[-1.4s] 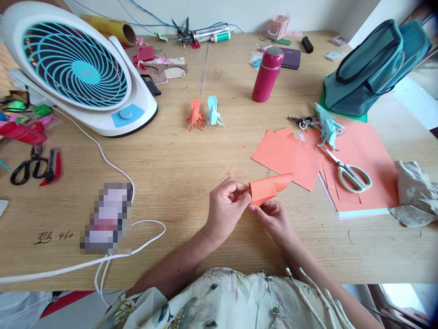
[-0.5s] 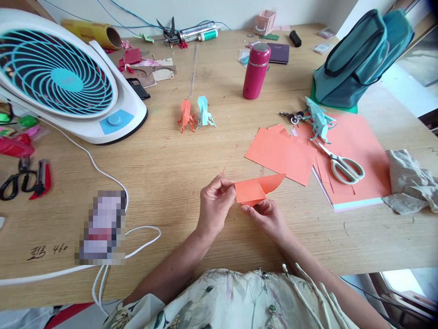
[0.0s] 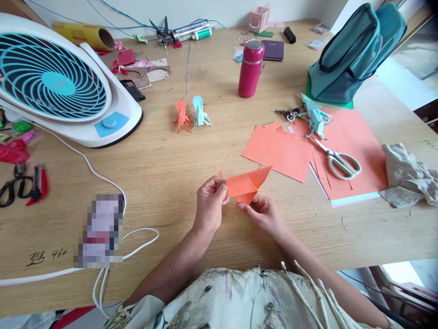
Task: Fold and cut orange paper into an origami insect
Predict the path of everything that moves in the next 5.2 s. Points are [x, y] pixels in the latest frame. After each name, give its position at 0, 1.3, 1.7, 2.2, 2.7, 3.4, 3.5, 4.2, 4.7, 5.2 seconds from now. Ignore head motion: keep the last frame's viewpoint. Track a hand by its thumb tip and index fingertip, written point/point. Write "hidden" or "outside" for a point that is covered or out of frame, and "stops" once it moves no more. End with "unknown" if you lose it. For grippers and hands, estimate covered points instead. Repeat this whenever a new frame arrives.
folded orange paper: [245, 185] [240, 181] [224, 171] [233, 177] [252, 185] [250, 188] [249, 189] [245, 193] [241, 194] [231, 183]
left hand: [233, 180]/[227, 188] [238, 187]/[230, 193] [223, 178]/[217, 183] [232, 184]/[226, 190] [246, 195]/[240, 202] [242, 196]/[238, 200] [241, 196]/[238, 201] [240, 199]/[236, 204] [242, 198]/[234, 203] [227, 183]/[222, 189]
right hand: [239, 205]/[241, 211] [239, 203]/[244, 210] [242, 199]/[245, 208] [240, 201]/[246, 208] [249, 193]/[250, 198] [248, 198]/[250, 202] [247, 200]/[251, 203] [244, 202]/[248, 207] [241, 204]/[251, 209] [246, 202]/[244, 199]

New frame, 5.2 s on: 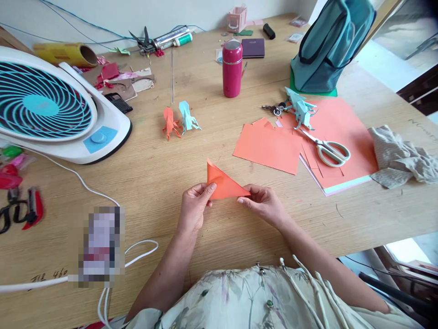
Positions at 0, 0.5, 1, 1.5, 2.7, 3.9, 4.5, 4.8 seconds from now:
folded orange paper: [222, 184] [223, 182] [222, 181] [225, 181] [241, 191] [235, 201] stops
left hand: [219, 185]/[215, 190] [220, 185]/[216, 189] [223, 187]/[222, 189] [226, 192]/[222, 195] [236, 202]/[233, 202] [237, 205]/[228, 206] [239, 205]/[231, 203] [238, 206]/[231, 203]
right hand: [238, 201]/[237, 198] [242, 190]/[243, 196] [245, 187]/[246, 196] [247, 186]/[247, 191] [238, 205]/[242, 204] [237, 209]/[249, 212] [236, 207]/[252, 211] [236, 208]/[253, 211]

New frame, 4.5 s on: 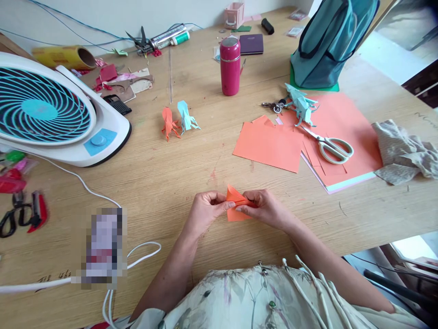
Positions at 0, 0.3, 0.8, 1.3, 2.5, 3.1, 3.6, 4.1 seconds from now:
folded orange paper: [236, 203] [236, 203] [235, 206] [235, 210] [248, 204] [246, 201] [246, 204] [248, 199]
left hand: [239, 205]/[232, 204] [239, 207]/[231, 203] [237, 204]/[230, 200] [232, 200]/[226, 185] [240, 206]/[230, 217] [240, 205]/[233, 213] [233, 202]/[231, 212] [234, 196]/[231, 206]
right hand: [237, 207]/[253, 211] [236, 208]/[254, 211] [236, 211]/[252, 213] [237, 213]/[254, 213] [234, 206]/[243, 207] [236, 202]/[244, 203] [236, 202]/[244, 206] [242, 190]/[243, 195]

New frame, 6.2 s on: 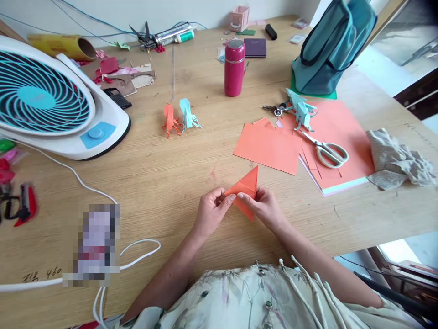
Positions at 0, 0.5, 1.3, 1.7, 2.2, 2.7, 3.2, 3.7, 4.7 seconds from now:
folded orange paper: [245, 190] [246, 192] [245, 193] [235, 183] [231, 179] [234, 182] [231, 186] [234, 188] [221, 185]
left hand: [235, 194]/[225, 207] [234, 194]/[227, 205] [231, 193]/[233, 200] [223, 185]/[224, 190] [234, 193]/[230, 197] [235, 196]/[231, 199] [225, 188]/[226, 197] [223, 187]/[225, 192] [224, 187]/[221, 187]
right hand: [237, 195]/[239, 199] [248, 187]/[246, 205] [245, 189]/[242, 197] [246, 187]/[235, 192] [252, 182]/[249, 192] [255, 180]/[252, 194] [252, 184]/[250, 196] [234, 199]/[239, 207] [272, 178]/[265, 174]

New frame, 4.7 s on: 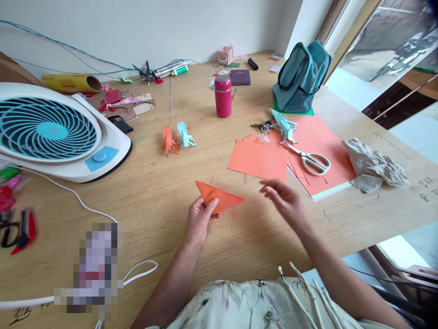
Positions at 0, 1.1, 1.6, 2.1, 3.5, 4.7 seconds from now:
folded orange paper: [217, 197] [201, 190] [200, 189] [208, 184] [209, 187] [215, 188]
white-handled scissors: [309, 159] [310, 159] [284, 194] [256, 229] [265, 197] [265, 197]
left hand: [220, 199]/[218, 199] [217, 196]/[214, 198] [220, 199]/[217, 199] [230, 196]/[224, 194] [238, 200]/[231, 200] [238, 200]/[234, 205]
right hand: [262, 188]/[256, 184] [308, 163]/[310, 159] [276, 204]/[280, 201] [249, 233]/[246, 241] [247, 206]/[244, 209] [240, 204]/[242, 209]

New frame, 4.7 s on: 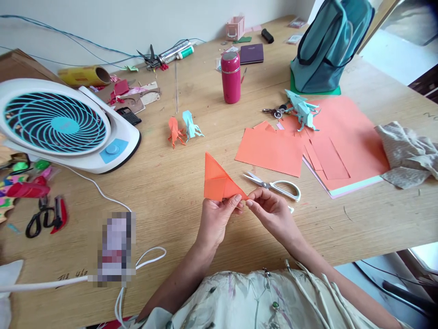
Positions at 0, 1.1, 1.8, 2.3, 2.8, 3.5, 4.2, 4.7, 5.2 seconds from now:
folded orange paper: [220, 182] [232, 178] [247, 183] [244, 188] [224, 185] [206, 181] [202, 177] [197, 173] [196, 175]
white-handled scissors: [275, 189] [275, 189] [275, 189] [275, 189] [275, 189] [270, 191] [257, 218] [251, 211] [251, 209]
left hand: [244, 196]/[240, 200] [234, 193]/[230, 205] [233, 198]/[238, 198] [226, 192]/[229, 198] [236, 201]/[232, 202] [222, 194]/[218, 192] [221, 193]/[217, 189] [218, 183]/[215, 184] [218, 188]/[216, 183]
right hand: [246, 200]/[248, 204] [242, 204]/[247, 211] [241, 207]/[241, 210] [240, 210]/[244, 215] [235, 209]/[241, 216] [274, 198]/[275, 192] [252, 226]/[258, 225] [247, 217]/[253, 216] [250, 216]/[255, 211]

